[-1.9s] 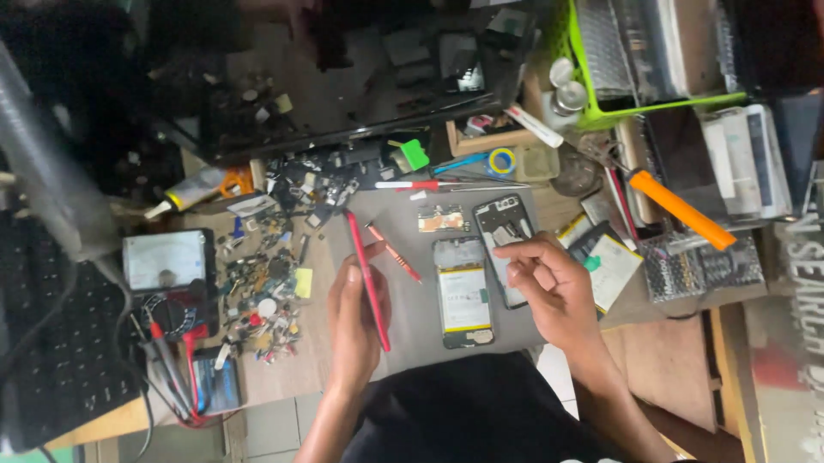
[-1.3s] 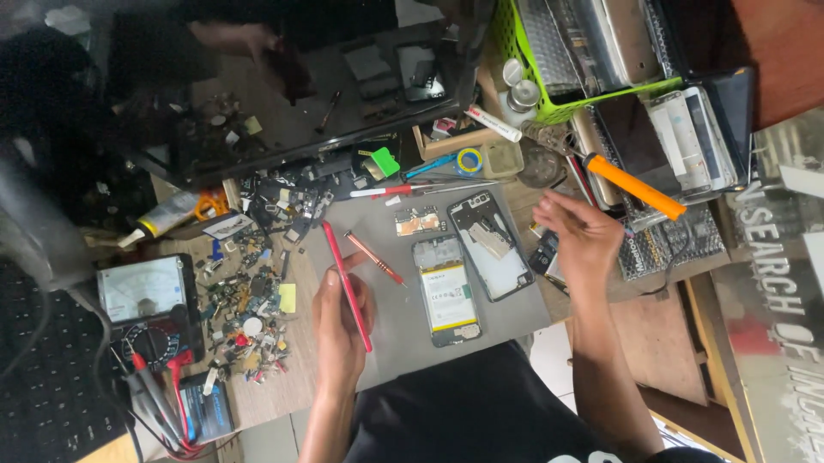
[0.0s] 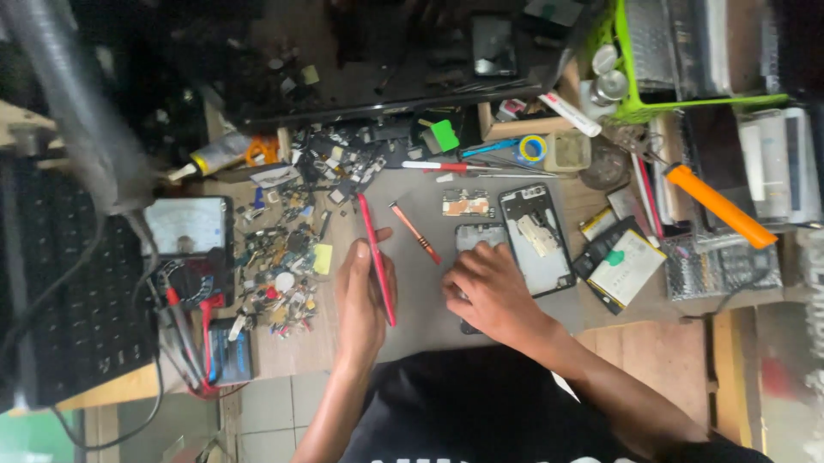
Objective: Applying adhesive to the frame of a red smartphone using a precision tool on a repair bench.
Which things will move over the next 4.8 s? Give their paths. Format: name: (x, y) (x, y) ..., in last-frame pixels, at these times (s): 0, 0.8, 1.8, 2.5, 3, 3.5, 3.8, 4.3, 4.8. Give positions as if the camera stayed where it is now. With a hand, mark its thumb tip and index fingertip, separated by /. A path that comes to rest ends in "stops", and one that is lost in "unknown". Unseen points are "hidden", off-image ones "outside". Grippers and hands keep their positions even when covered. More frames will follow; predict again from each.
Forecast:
red smartphone: (377, 261) (375, 255) (377, 257) (383, 257) (388, 257) (387, 256) (389, 255) stops
left hand: (361, 249)/(392, 237) (360, 241)/(389, 233) (362, 243)/(385, 237) (371, 242)/(399, 238) (379, 239)/(410, 240) (379, 240)/(390, 235) (383, 241)/(371, 240) (405, 245)/(391, 231) (399, 239)/(392, 236)
right hand: (445, 286)/(454, 288) (443, 280)/(443, 282) (439, 284)/(445, 289) (586, 187)/(585, 182) (597, 170)/(605, 173) (502, 247)/(509, 222) (407, 254)/(418, 228) (421, 251)/(427, 226) (423, 247)/(431, 222)

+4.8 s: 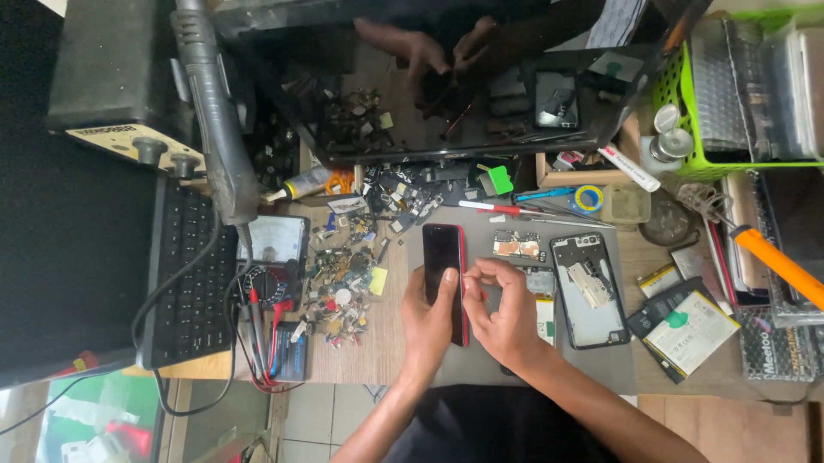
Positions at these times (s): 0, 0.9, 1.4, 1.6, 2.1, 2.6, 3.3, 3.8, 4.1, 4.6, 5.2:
red smartphone: (445, 283) (445, 285) (446, 285) (444, 287) (434, 290) (444, 295) (465, 296) (474, 303) (477, 293) stops
left hand: (452, 272)/(447, 268) (445, 264)/(448, 267) (449, 271)/(446, 266) (439, 267)/(446, 269) (442, 275)/(465, 269) (457, 290)/(469, 265) (459, 274)/(512, 282) (458, 284)/(494, 317) (463, 276)/(495, 308) (470, 276)/(507, 300) (467, 268)/(505, 301)
right hand: (473, 282)/(483, 260) (479, 276)/(475, 250) (471, 281)/(467, 271) (468, 287)/(462, 282) (667, 240)/(664, 236) (666, 226)/(679, 233) (576, 282)/(606, 240) (480, 257)/(476, 251) (470, 276)/(488, 230) (480, 305)/(497, 214) (475, 306)/(485, 222)

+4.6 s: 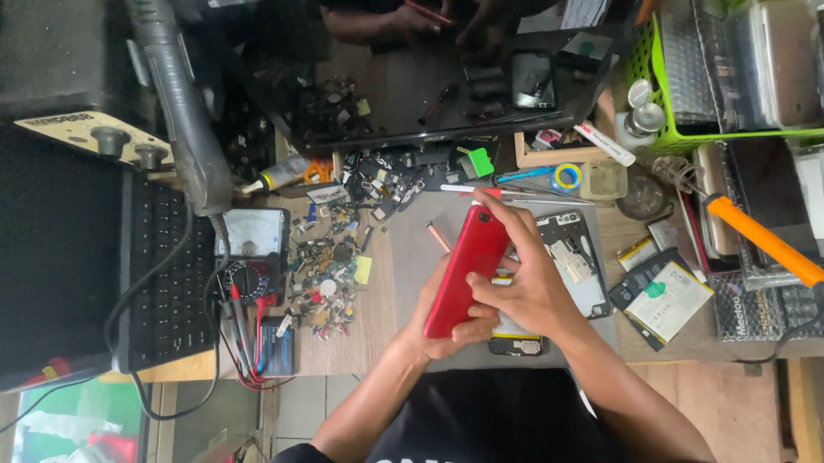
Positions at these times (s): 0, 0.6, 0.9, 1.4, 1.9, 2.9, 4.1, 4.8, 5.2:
red smartphone: (466, 271) (461, 273) (458, 284) (442, 309) (415, 312) (416, 298) stops
left hand: (454, 257)/(492, 279) (451, 249)/(491, 280) (448, 256)/(491, 289) (429, 285)/(461, 308) (410, 328)/(414, 322) (433, 336)/(414, 316) (432, 328)/(410, 316) (416, 307)/(415, 321) (421, 313)/(419, 308)
right hand: (466, 285)/(478, 193) (461, 286)/(467, 201) (443, 304)/(466, 209) (437, 315)/(447, 237) (484, 286)/(486, 235) (425, 360)/(415, 316) (420, 389)/(415, 306) (469, 263)/(443, 231) (709, 123)/(665, 105)

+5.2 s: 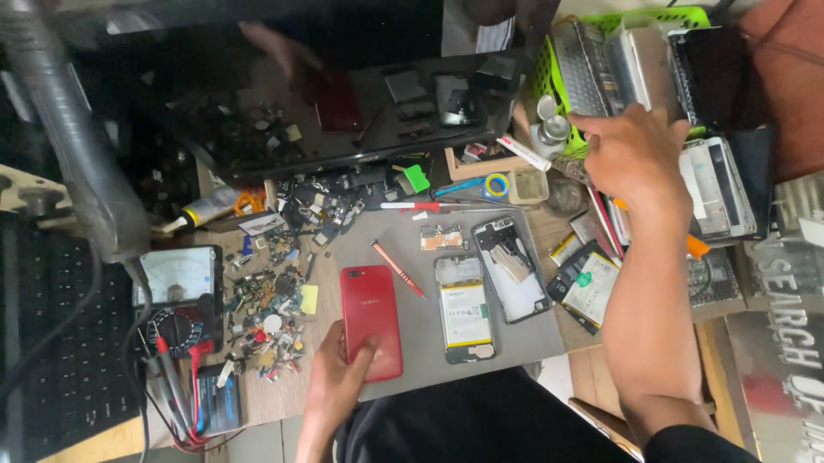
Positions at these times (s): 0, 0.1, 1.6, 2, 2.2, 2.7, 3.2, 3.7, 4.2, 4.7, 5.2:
left hand: (372, 338)/(369, 333) (372, 338)/(369, 332) (387, 341)/(368, 326) (388, 340)/(366, 325) (387, 340)/(366, 326) (387, 340)/(366, 325) (387, 338)/(367, 327) (380, 331)/(369, 332) (374, 328)/(364, 342) (375, 324)/(363, 343) (375, 320)/(366, 338)
right hand: (601, 135)/(565, 121) (590, 130)/(555, 124) (591, 142)/(548, 134) (587, 144)/(548, 138) (593, 141)/(551, 133) (590, 143)/(549, 132) (584, 134)/(550, 137) (586, 139)/(550, 137) (598, 110)/(598, 104) (562, 135)/(562, 127) (555, 137)/(559, 131)

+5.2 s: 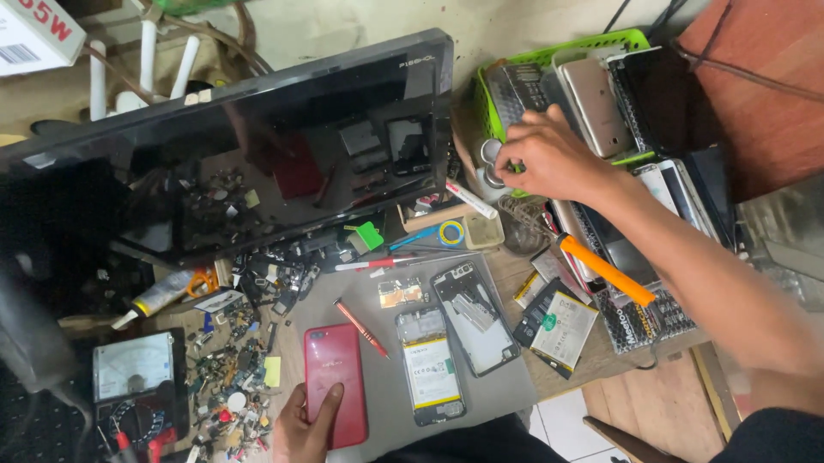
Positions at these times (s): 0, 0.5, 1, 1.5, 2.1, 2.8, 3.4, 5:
red smartphone: (335, 386) (335, 387) (336, 386) (337, 386) (338, 385) (338, 386) (337, 383) (332, 346)
pump dispenser bottle with metal flip lid: (493, 180) (493, 180) (493, 180) (493, 180) (493, 180) (493, 180) (493, 180) (540, 216)
left hand: (337, 386)/(332, 405) (337, 387)/(330, 409) (337, 388)/(331, 408) (337, 388)/(334, 404) (336, 386)/(330, 410) (337, 388)/(321, 417) (339, 387)/(313, 380) (348, 367)/(289, 352)
right hand: (497, 180)/(501, 173) (497, 176)/(499, 169) (497, 178)/(498, 172) (497, 181)/(499, 173) (494, 171)/(497, 166) (499, 172)/(500, 165) (501, 183)/(480, 149) (555, 270)/(519, 206)

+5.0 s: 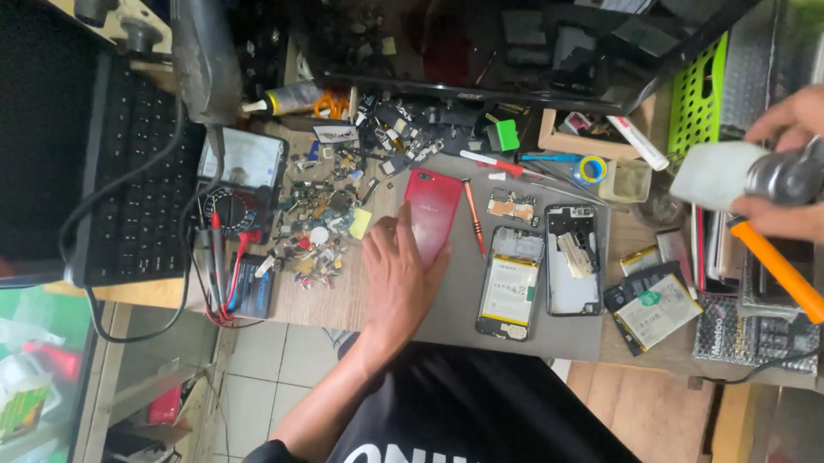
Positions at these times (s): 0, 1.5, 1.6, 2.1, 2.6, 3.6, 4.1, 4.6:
pump dispenser bottle with metal flip lid: (744, 177) (461, 314) (463, 313) (465, 306) stops
left hand: (450, 244)/(403, 204) (476, 331)/(453, 286) (467, 323)/(454, 289) (470, 313)/(454, 283) (464, 310)/(454, 294) (461, 324)/(449, 296) (459, 325)/(458, 273) (470, 324)/(461, 269)
right hand: (737, 239)/(740, 155) (467, 348)/(509, 304) (444, 346)/(509, 313) (452, 294)/(493, 296) (453, 290)/(493, 303) (445, 315)/(478, 286) (468, 327)/(451, 268) (457, 322)/(448, 274)

